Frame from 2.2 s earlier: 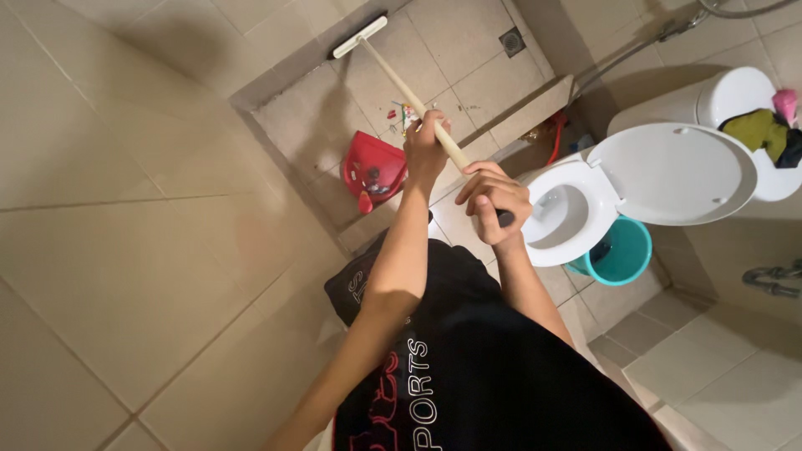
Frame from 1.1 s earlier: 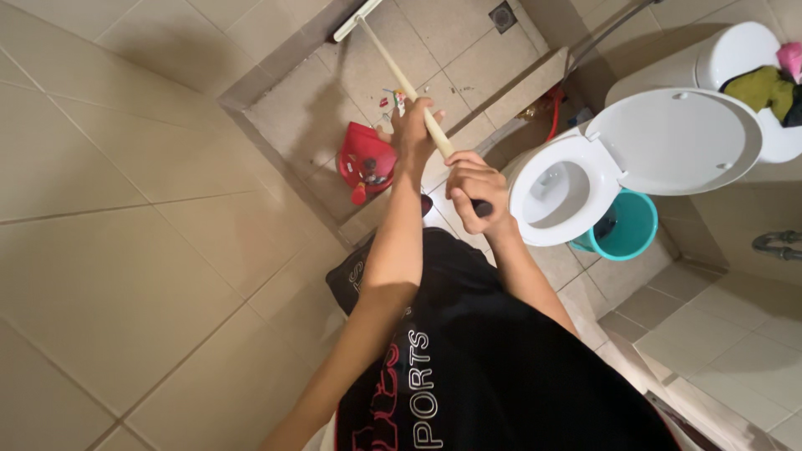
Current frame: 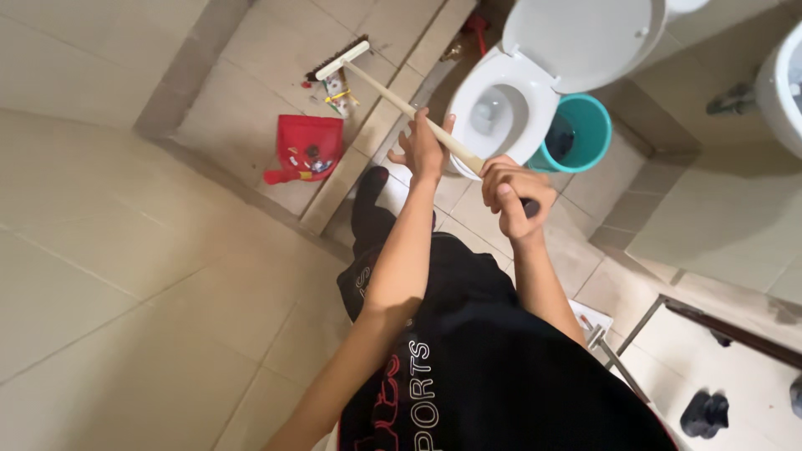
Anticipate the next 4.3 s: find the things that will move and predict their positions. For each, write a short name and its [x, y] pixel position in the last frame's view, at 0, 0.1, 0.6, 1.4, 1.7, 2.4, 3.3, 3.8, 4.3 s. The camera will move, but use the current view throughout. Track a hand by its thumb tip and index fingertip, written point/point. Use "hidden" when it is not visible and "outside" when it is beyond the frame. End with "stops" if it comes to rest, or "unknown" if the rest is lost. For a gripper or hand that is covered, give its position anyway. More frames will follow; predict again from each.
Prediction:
cream long-handled broom: [393, 98] [416, 114] [449, 91] [446, 34] [437, 39] [442, 108] [415, 109] [444, 46] [446, 46]
left hand: [455, 122]/[426, 111] [467, 136]/[447, 126] [482, 125]/[475, 121] [466, 92]/[457, 80] [456, 72]/[456, 77] [475, 138]/[461, 125] [455, 130]/[437, 120] [475, 95]/[461, 84] [468, 92]/[461, 86]
right hand: [501, 182]/[499, 207] [528, 205]/[520, 229] [551, 208]/[542, 231] [484, 100]/[481, 110] [465, 136]/[463, 125] [508, 190]/[500, 187] [494, 196]/[486, 196] [489, 134]/[485, 127] [491, 127]/[485, 114]

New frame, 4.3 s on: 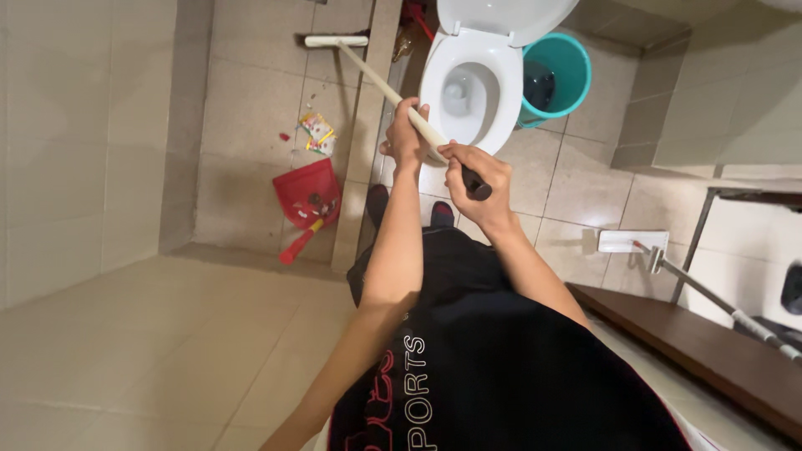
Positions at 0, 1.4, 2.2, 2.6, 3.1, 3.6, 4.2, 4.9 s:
cream long-handled broom: [385, 88] [371, 183] [283, 109] [301, 106] [320, 127] [370, 156] [403, 167] [344, 128]
left hand: [426, 108]/[416, 103] [412, 167]/[396, 166] [351, 104]/[331, 102] [364, 116]/[334, 105] [392, 135]/[363, 125] [442, 212]/[429, 182] [480, 213]/[470, 203] [415, 156]/[402, 156]
right hand: [455, 158]/[445, 149] [476, 248]/[467, 250] [366, 179]/[354, 180] [357, 170]/[354, 158] [396, 201]/[393, 178] [451, 238]/[447, 220] [492, 252]/[488, 228] [436, 235]/[455, 241]

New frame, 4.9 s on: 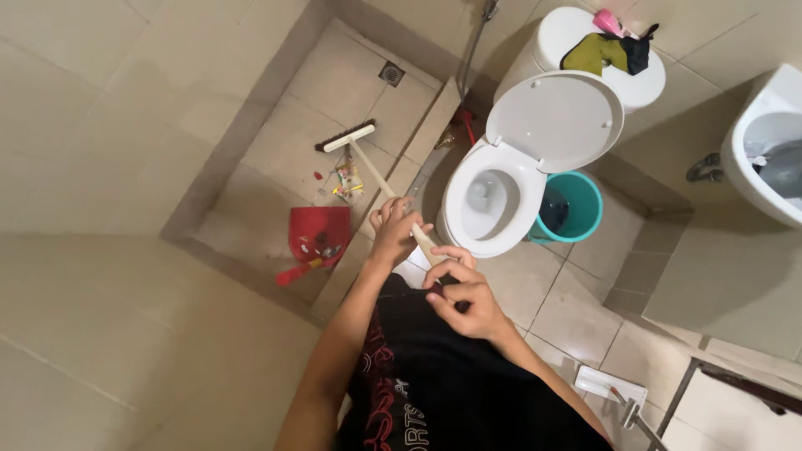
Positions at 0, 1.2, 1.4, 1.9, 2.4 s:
cream long-handled broom: [381, 183] [347, 107] [354, 118] [395, 177] [416, 204]
left hand: [430, 228]/[419, 225] [382, 193]/[382, 165] [387, 205]/[390, 180] [422, 273]/[431, 246] [432, 283]/[442, 264]
right hand: [430, 299]/[445, 310] [367, 209]/[366, 219] [376, 229]/[385, 242] [427, 300]/[446, 314] [435, 310]/[440, 252]

